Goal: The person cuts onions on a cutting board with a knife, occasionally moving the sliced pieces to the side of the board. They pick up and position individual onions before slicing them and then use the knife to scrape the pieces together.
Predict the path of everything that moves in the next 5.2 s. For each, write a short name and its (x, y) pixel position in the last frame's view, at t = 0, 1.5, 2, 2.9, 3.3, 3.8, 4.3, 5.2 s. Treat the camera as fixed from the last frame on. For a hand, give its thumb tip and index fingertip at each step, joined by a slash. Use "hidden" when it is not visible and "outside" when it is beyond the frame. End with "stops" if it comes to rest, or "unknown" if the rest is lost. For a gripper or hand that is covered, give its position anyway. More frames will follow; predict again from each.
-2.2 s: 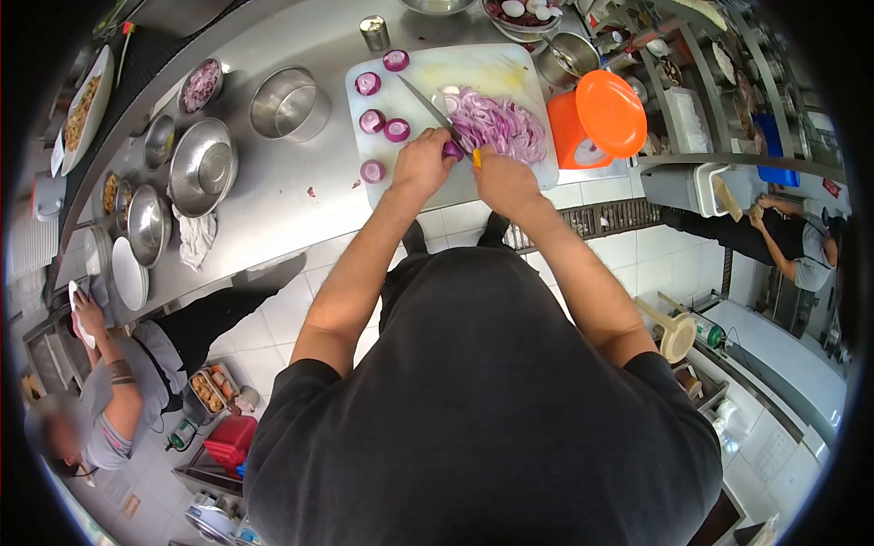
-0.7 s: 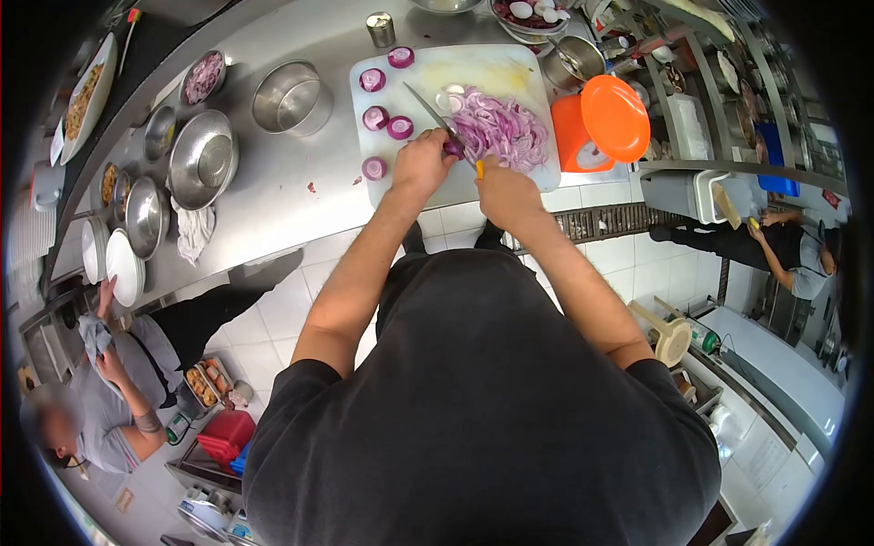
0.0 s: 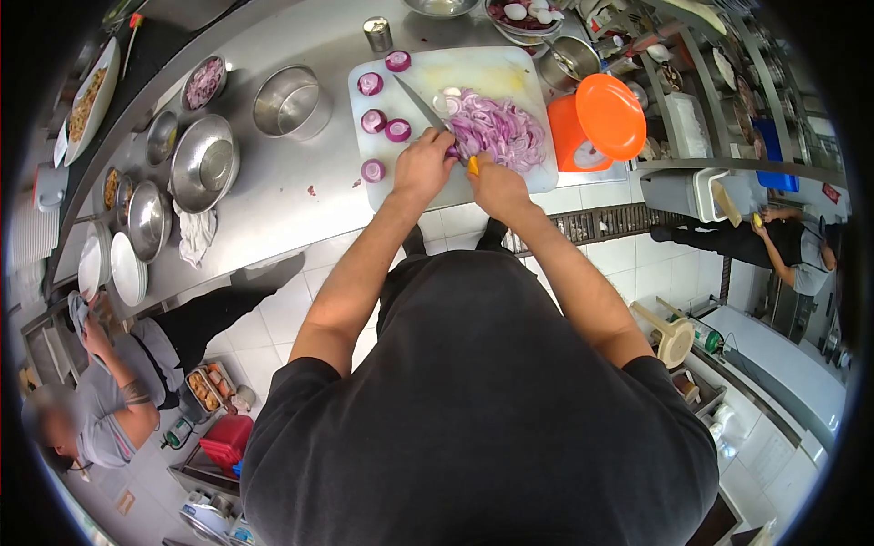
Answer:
yellow-handled knife: (437, 121) (436, 124) (433, 123) (447, 124) (456, 139) (440, 137) (424, 129) (429, 129)
peeled red onion: (397, 130) (397, 130) (397, 130) (397, 130) (403, 134) (440, 152) stops
left hand: (454, 161)/(448, 145) (452, 160)/(444, 150) (451, 159)/(443, 148) (439, 158)/(439, 137) (405, 147)/(404, 125) (441, 165)/(433, 147) stops
right hand: (471, 177)/(484, 166) (469, 180)/(481, 173) (468, 177)/(479, 168) (476, 178)/(490, 168) (487, 190)/(500, 181) (479, 190)/(494, 170) (459, 184)/(472, 175) (465, 183)/(477, 173)

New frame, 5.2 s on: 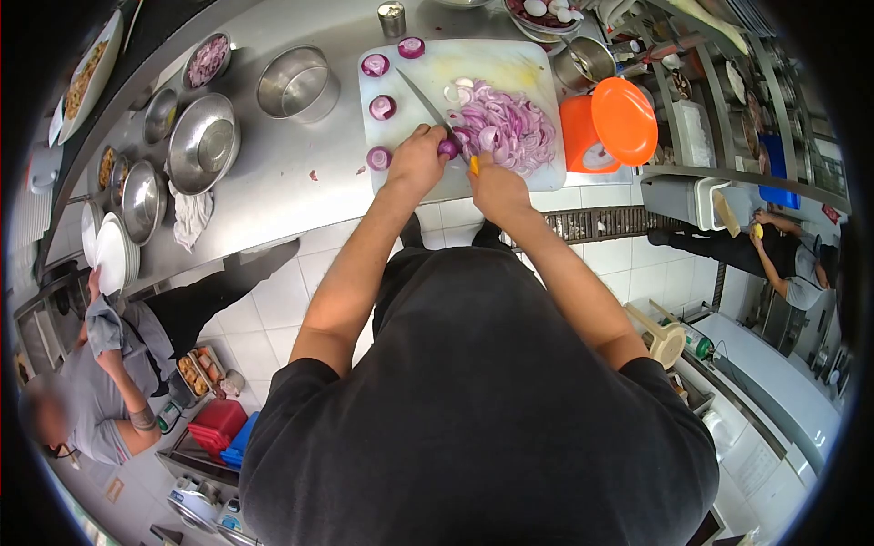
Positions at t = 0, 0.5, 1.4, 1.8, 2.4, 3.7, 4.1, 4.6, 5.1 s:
yellow-handled knife: (440, 119) (436, 118) (433, 120) (434, 121) (440, 122) (440, 126) (439, 126) (458, 113) (481, 114)
peeled red onion: (447, 147) (446, 148) (445, 146) (445, 147) (443, 142) (450, 148) (450, 148) (454, 145) (459, 132)
left hand: (444, 157)/(443, 139) (442, 157)/(440, 141) (443, 157)/(437, 142) (443, 157)/(437, 141) (444, 152)/(434, 133) (444, 158)/(441, 147) (445, 158)/(441, 148) (454, 158)/(446, 139) (464, 143)/(450, 121)
right hand: (473, 176)/(487, 167) (471, 175)/(483, 165) (466, 175)/(480, 166) (465, 177)/(479, 168) (471, 174)/(487, 163) (472, 181)/(485, 168) (472, 180)/(486, 168) (482, 170)/(500, 159) (498, 173)/(515, 169)

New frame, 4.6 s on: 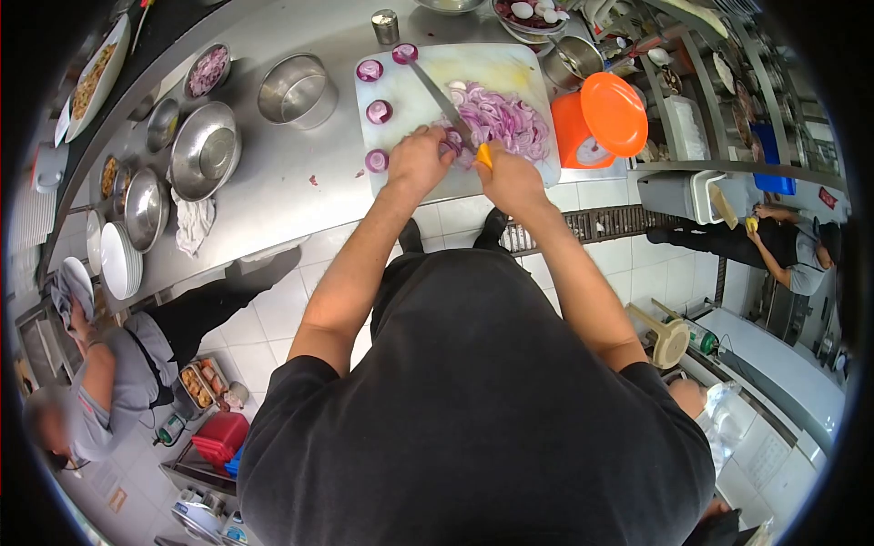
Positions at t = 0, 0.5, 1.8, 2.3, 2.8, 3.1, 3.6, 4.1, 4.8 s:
yellow-handled knife: (452, 113) (474, 113) (436, 122) (435, 122) (428, 117) (430, 119) (429, 119) (441, 121) (436, 115)
left hand: (450, 157)/(441, 140) (459, 143)/(445, 122) (445, 157)/(441, 138) stops
right hand: (477, 166)/(494, 156) (493, 169)/(510, 165) (470, 178)/(484, 169) (468, 176)/(482, 167) (464, 171)/(477, 160) (461, 172)/(475, 162) (460, 174)/(474, 165) (470, 172)/(485, 163) (467, 170)/(481, 161)

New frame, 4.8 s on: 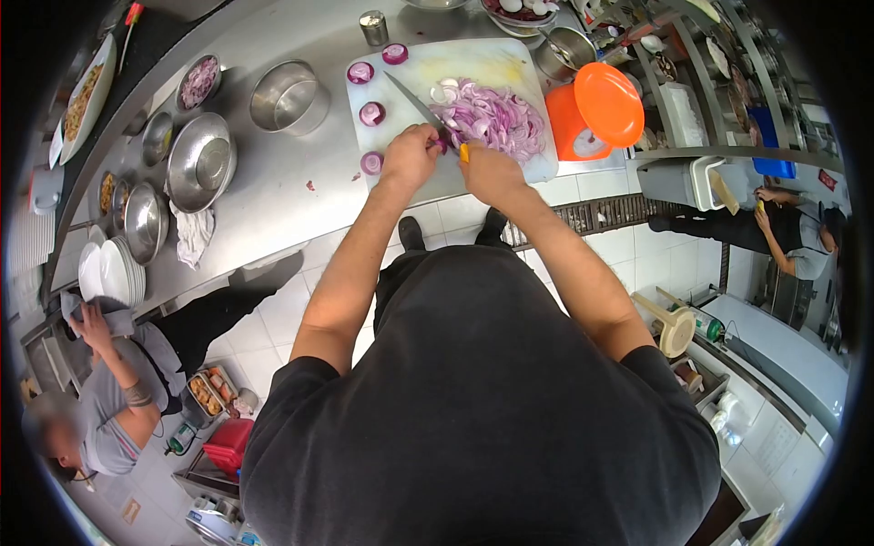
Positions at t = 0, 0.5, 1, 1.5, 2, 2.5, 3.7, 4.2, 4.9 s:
yellow-handled knife: (429, 115) (429, 118) (429, 122) (433, 119) (446, 130) (429, 130) (482, 117) (438, 133) (428, 155)
peeled red onion: (371, 113) (371, 113) (371, 113) (371, 113) (427, 139) (435, 146) stops
purple outer onion layer: hidden hidden hidden hidden hidden hidden (420, 116) (414, 143) (413, 159)
left hand: (438, 147)/(434, 139) (437, 148)/(431, 138) (437, 148)/(431, 140) (412, 130)/(411, 111) (431, 151)/(429, 127) (436, 161)/(425, 141) (425, 116)/(427, 117) (413, 149)/(414, 140) (409, 164)/(410, 149)
right hand: (463, 168)/(476, 158) (463, 167)/(477, 156) (460, 174)/(475, 165) (462, 174)/(478, 162) (479, 176)/(494, 164) (471, 182)/(486, 169) (509, 175)/(525, 172) (475, 190)/(492, 181) (468, 203)/(484, 191)

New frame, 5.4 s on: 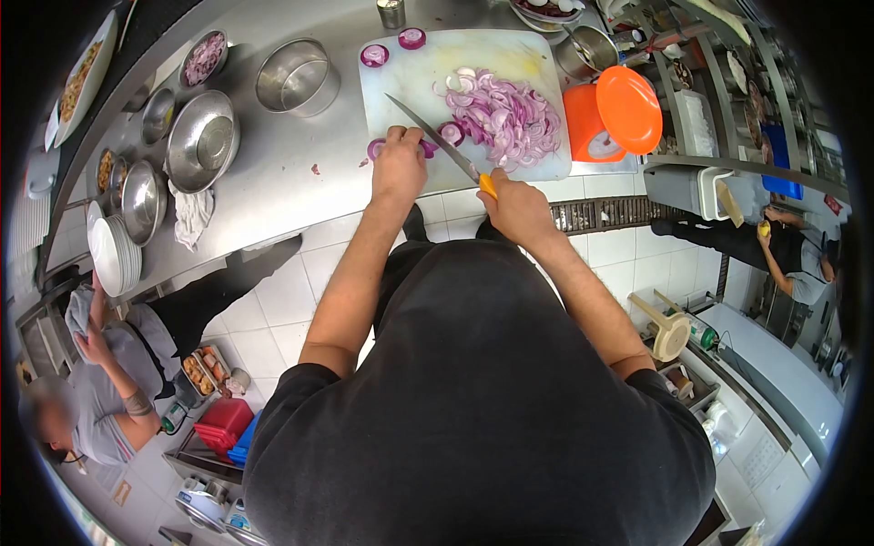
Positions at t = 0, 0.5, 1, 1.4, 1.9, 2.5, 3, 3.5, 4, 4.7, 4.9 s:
yellow-handled knife: (441, 142) (431, 142) (429, 141) (428, 138) (419, 122) (428, 134) (415, 124) (444, 172) (470, 140) (465, 124) (458, 123)
peeled red onion: (449, 134) (449, 134) (449, 134) (449, 134) (449, 134) (449, 134) (449, 134) (454, 128) (448, 103) (444, 137) (444, 139)
left hand: (417, 154)/(418, 135) (428, 152)/(418, 141) (429, 152)/(420, 144) (428, 151)/(419, 142) (428, 155)/(421, 142) (426, 153)/(421, 140) (426, 154)/(422, 143) (461, 138)/(451, 117) (459, 117)/(443, 93) (452, 153)/(438, 130) (443, 154)/(432, 129)
right hand: (483, 196)/(499, 183) (478, 191)/(493, 179) (479, 188)/(492, 177) (475, 187)/(489, 176) (462, 170)/(476, 157) (472, 183)/(486, 173) (456, 173)/(469, 163) (473, 211)/(485, 202) (492, 183)/(504, 173) (498, 175)/(512, 165) (494, 175)/(507, 164)

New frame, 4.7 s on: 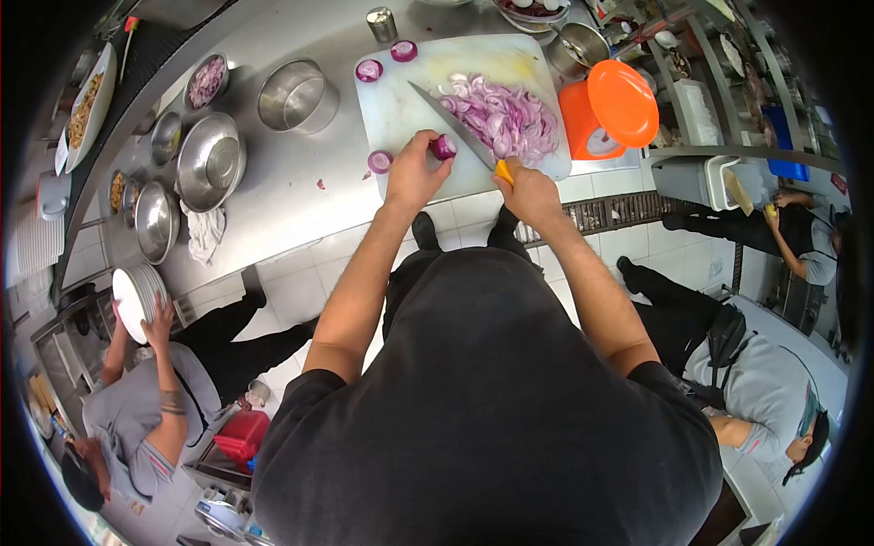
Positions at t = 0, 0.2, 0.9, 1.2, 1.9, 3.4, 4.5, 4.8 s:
yellow-handled knife: (462, 131) (454, 131) (432, 141) (420, 127) (435, 129) (429, 129) (433, 122) (431, 122)
right hand: (498, 180)/(511, 169) (493, 180)/(506, 168) (479, 192)/(489, 183) (464, 178)/(476, 168) (478, 181)/(487, 171) (465, 182)/(480, 169) (470, 178)/(487, 168) (466, 172)/(483, 161)

